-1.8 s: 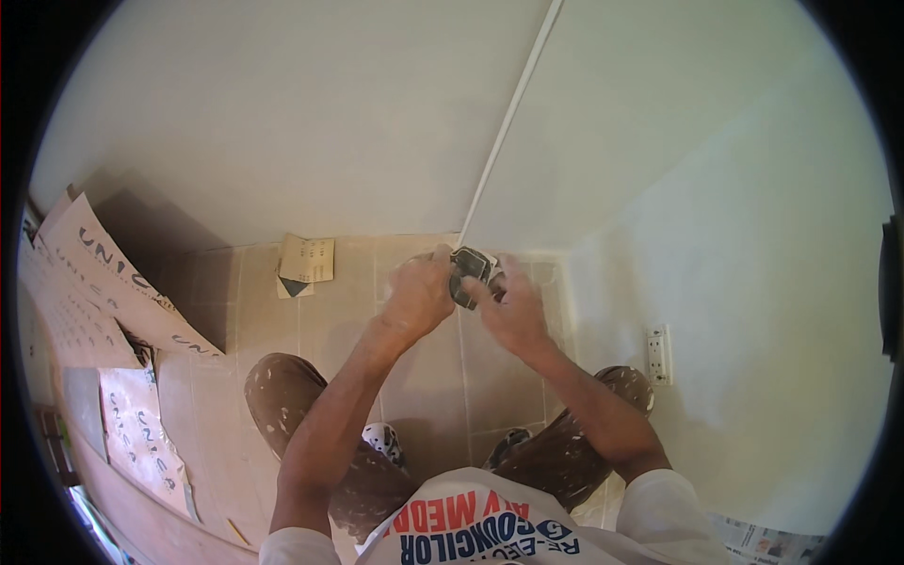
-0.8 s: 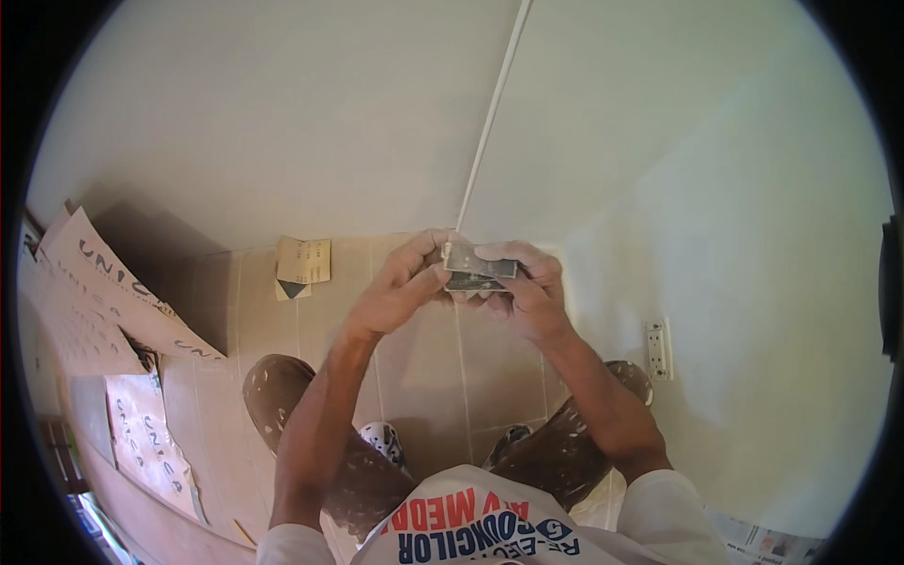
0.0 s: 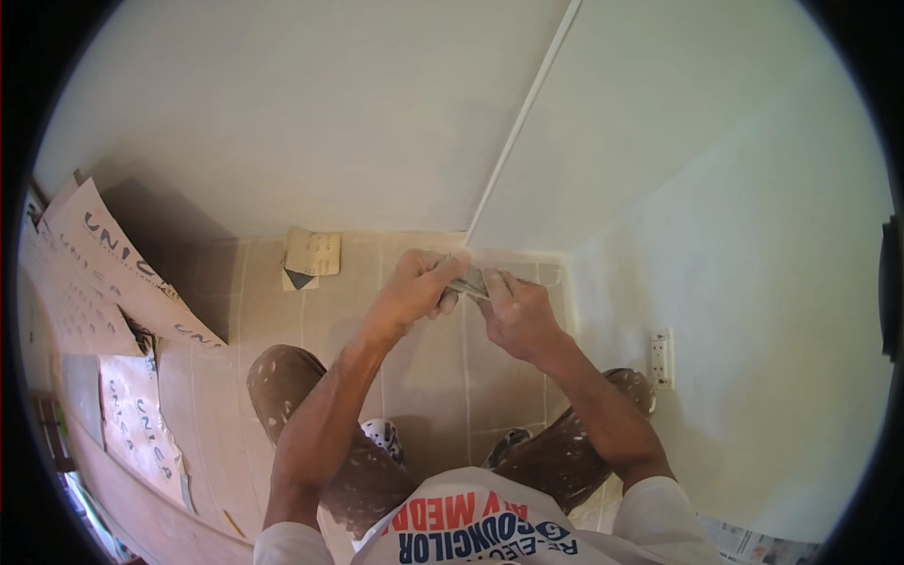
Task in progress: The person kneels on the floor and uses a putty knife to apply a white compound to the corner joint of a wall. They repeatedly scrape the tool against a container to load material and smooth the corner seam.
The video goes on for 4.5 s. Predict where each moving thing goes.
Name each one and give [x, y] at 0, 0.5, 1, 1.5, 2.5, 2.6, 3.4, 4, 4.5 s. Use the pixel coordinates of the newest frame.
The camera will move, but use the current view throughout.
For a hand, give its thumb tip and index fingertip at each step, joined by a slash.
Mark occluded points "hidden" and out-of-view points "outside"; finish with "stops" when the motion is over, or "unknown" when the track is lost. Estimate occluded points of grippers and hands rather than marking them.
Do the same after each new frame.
large dark sandpaper sheet: [472, 284] [479, 274] [470, 280] [480, 278] [491, 280] [489, 286] [486, 269] [490, 256] [485, 283]
small folded sandpaper piece: hidden hidden [443, 270] [405, 254] [449, 358] [439, 366] stops
left hand: [464, 260]/[462, 289] [483, 273]/[464, 267] [451, 275]/[458, 268] [396, 245]/[402, 234] [439, 354]/[431, 349] [432, 347]/[426, 336] [493, 291]/[479, 289] [454, 256]/[461, 274] [467, 275]/[459, 271]
right hand: [481, 302]/[483, 273] [466, 298]/[465, 285] [467, 294]/[461, 287] [483, 279]/[473, 275] [493, 273]/[484, 263] [492, 274]/[482, 269] [490, 270]/[485, 279] [513, 249]/[505, 252] [493, 272]/[493, 279]

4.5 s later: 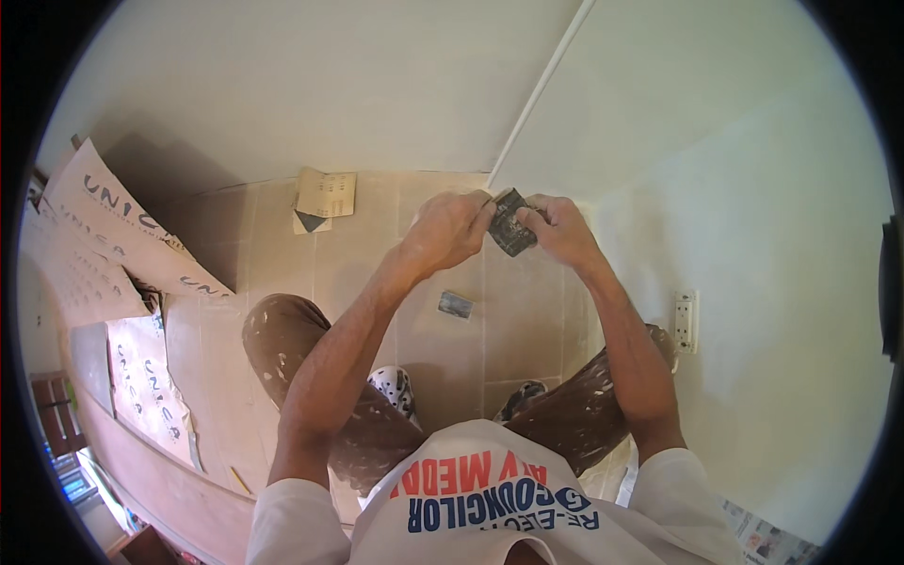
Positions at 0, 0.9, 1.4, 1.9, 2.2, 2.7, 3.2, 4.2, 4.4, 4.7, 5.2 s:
large dark sandpaper sheet: [511, 222] [544, 191] [541, 192] [571, 194] [553, 214] [525, 262] [524, 274] [546, 269] [551, 251] [537, 241] [548, 210]
small folded sandpaper piece: [455, 304] [465, 305] [468, 295] [487, 267] [466, 234] [493, 225] [482, 228] [485, 222] [454, 228] [375, 218] [333, 213]
left hand: [493, 212]/[484, 208] [466, 306]/[462, 290] [458, 297]/[453, 290] [478, 265]/[470, 258] [467, 229]/[456, 231] [491, 211]/[479, 217] [473, 194]/[486, 207] [491, 254]/[478, 217] [463, 251]/[440, 227] [388, 233]/[357, 218] [724, 316]/[718, 263]
right hand: [520, 211]/[519, 219] [558, 184]/[546, 179] [553, 174]/[539, 171] [580, 173]/[576, 177] [549, 182]/[541, 194] [503, 218]/[504, 236] [498, 237]/[494, 238] [518, 233]/[507, 232] [532, 220]/[530, 221] [535, 220]/[531, 212] [551, 201]/[558, 187]

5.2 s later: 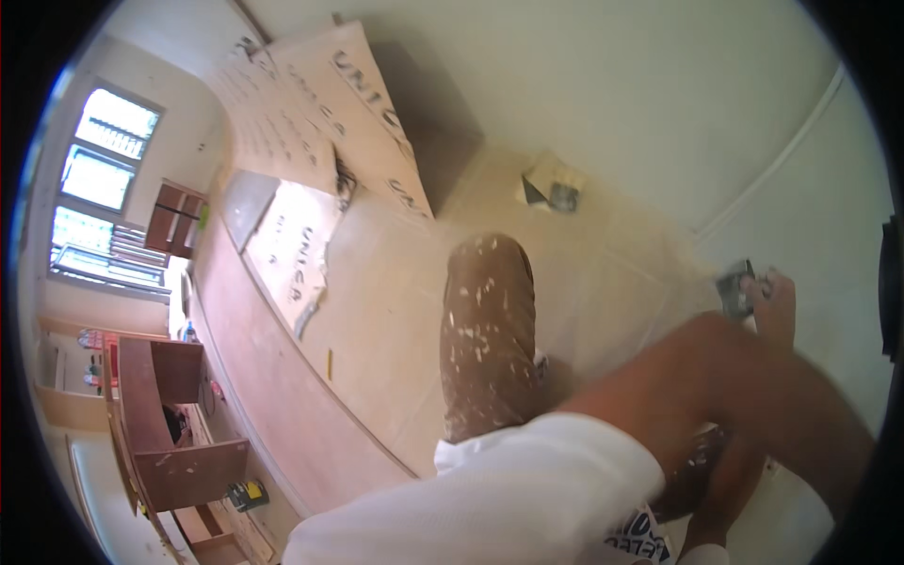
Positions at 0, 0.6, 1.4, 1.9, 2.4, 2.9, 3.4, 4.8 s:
large dark sandpaper sheet: [736, 290] [736, 262] [717, 254] [720, 271] [712, 267] [723, 278] [723, 283] [723, 293]
left hand: [818, 441]/[834, 395] [724, 294]/[745, 250] [713, 258]/[716, 247] [720, 268]/[723, 253] [708, 255]/[701, 265] [710, 256]/[705, 259] [714, 271]/[710, 268] [709, 292]/[719, 277]
right hand: [741, 283]/[751, 274] [751, 271]/[740, 263] [730, 271]/[726, 258] [728, 277]/[720, 272] [716, 298]/[720, 280] [738, 278]/[728, 276] [731, 284]/[726, 282] [733, 302]/[730, 282]

